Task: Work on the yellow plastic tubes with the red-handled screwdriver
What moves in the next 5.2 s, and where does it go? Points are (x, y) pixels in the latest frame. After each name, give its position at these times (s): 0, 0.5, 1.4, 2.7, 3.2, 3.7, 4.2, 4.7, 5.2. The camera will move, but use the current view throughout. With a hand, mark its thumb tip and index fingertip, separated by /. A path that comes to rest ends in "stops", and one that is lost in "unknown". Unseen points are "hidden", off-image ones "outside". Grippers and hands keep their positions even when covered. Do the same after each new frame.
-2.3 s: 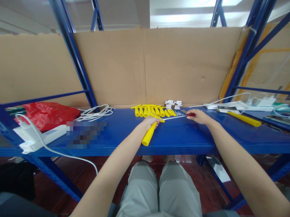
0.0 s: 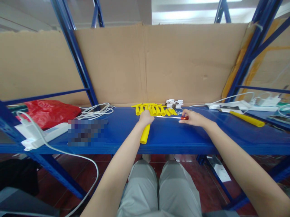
red-handled screwdriver: (177, 118) (176, 116) (176, 116) (171, 117) (173, 112) (173, 113) (174, 111) stops
right hand: (179, 120)/(182, 117) (180, 117)/(179, 116) (184, 117)/(184, 114) (182, 122)/(182, 115) (179, 107)/(184, 106) (180, 108)/(185, 110) (180, 106)/(184, 108) (186, 99)/(186, 102) (185, 100)/(186, 106)

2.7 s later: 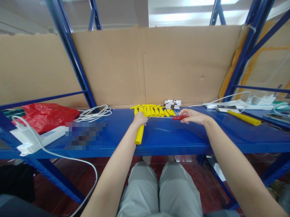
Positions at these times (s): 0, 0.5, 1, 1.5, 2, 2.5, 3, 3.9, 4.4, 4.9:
red-handled screwdriver: (170, 118) (171, 113) (171, 114) (172, 112) stops
right hand: (180, 122)/(180, 115) (177, 108)/(182, 107) (179, 109)/(183, 111) (178, 107)/(182, 108) (184, 100)/(184, 103) (183, 100)/(184, 106) (182, 101)/(181, 106) (182, 103)/(184, 107) (183, 101)/(183, 105) (184, 103)/(183, 104)

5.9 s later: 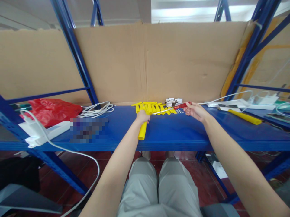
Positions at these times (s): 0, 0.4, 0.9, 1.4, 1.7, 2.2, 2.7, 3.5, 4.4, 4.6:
right hand: (183, 101)/(185, 105) (183, 100)/(184, 108) (179, 107)/(183, 108) stops

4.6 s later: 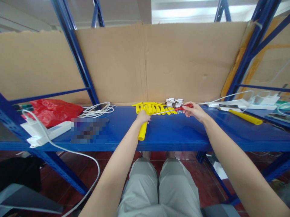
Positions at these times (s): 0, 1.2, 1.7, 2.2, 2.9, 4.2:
right hand: (179, 106)/(183, 105) (181, 104)/(182, 106) (183, 100)/(183, 104) (183, 101)/(185, 105) (183, 101)/(186, 109) (181, 104)/(185, 107)

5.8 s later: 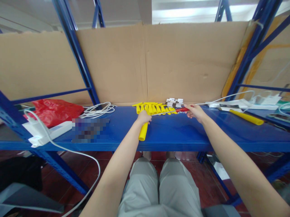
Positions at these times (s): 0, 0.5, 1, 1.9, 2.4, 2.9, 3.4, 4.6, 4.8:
yellow plastic tube handle with flat head: (144, 127) (144, 127) (144, 127) (145, 127) (146, 127) (146, 118) (145, 117) (148, 120) (148, 119)
red-handled screwdriver: (174, 111) (175, 111) (175, 112) (176, 116) (178, 116) (182, 115) stops
left hand: (150, 119)/(151, 118) (150, 118)/(151, 117) (150, 119)/(152, 117) (150, 118)/(152, 119) (154, 116)/(155, 116) (152, 108)/(152, 101) (154, 114)/(160, 108) (155, 118)/(162, 113) (155, 118)/(162, 113)
right hand: (182, 105)/(185, 108) (183, 103)/(187, 106) (184, 105)/(187, 108) (185, 117)/(184, 116) (193, 115)/(187, 113) (188, 115)/(184, 114) (190, 114)/(188, 113) (180, 111)/(177, 113) (180, 112)/(177, 113)

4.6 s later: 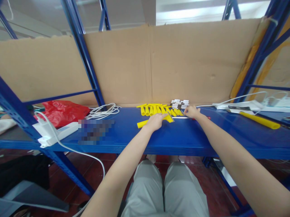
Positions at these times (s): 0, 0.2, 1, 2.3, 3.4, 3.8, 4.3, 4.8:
right hand: (186, 113)/(183, 114) (186, 114)/(183, 115) (187, 116)/(185, 117) (168, 116)/(169, 119) (168, 118)/(168, 120) (168, 119)/(169, 118) (168, 116)/(171, 114) (172, 116)/(173, 114)

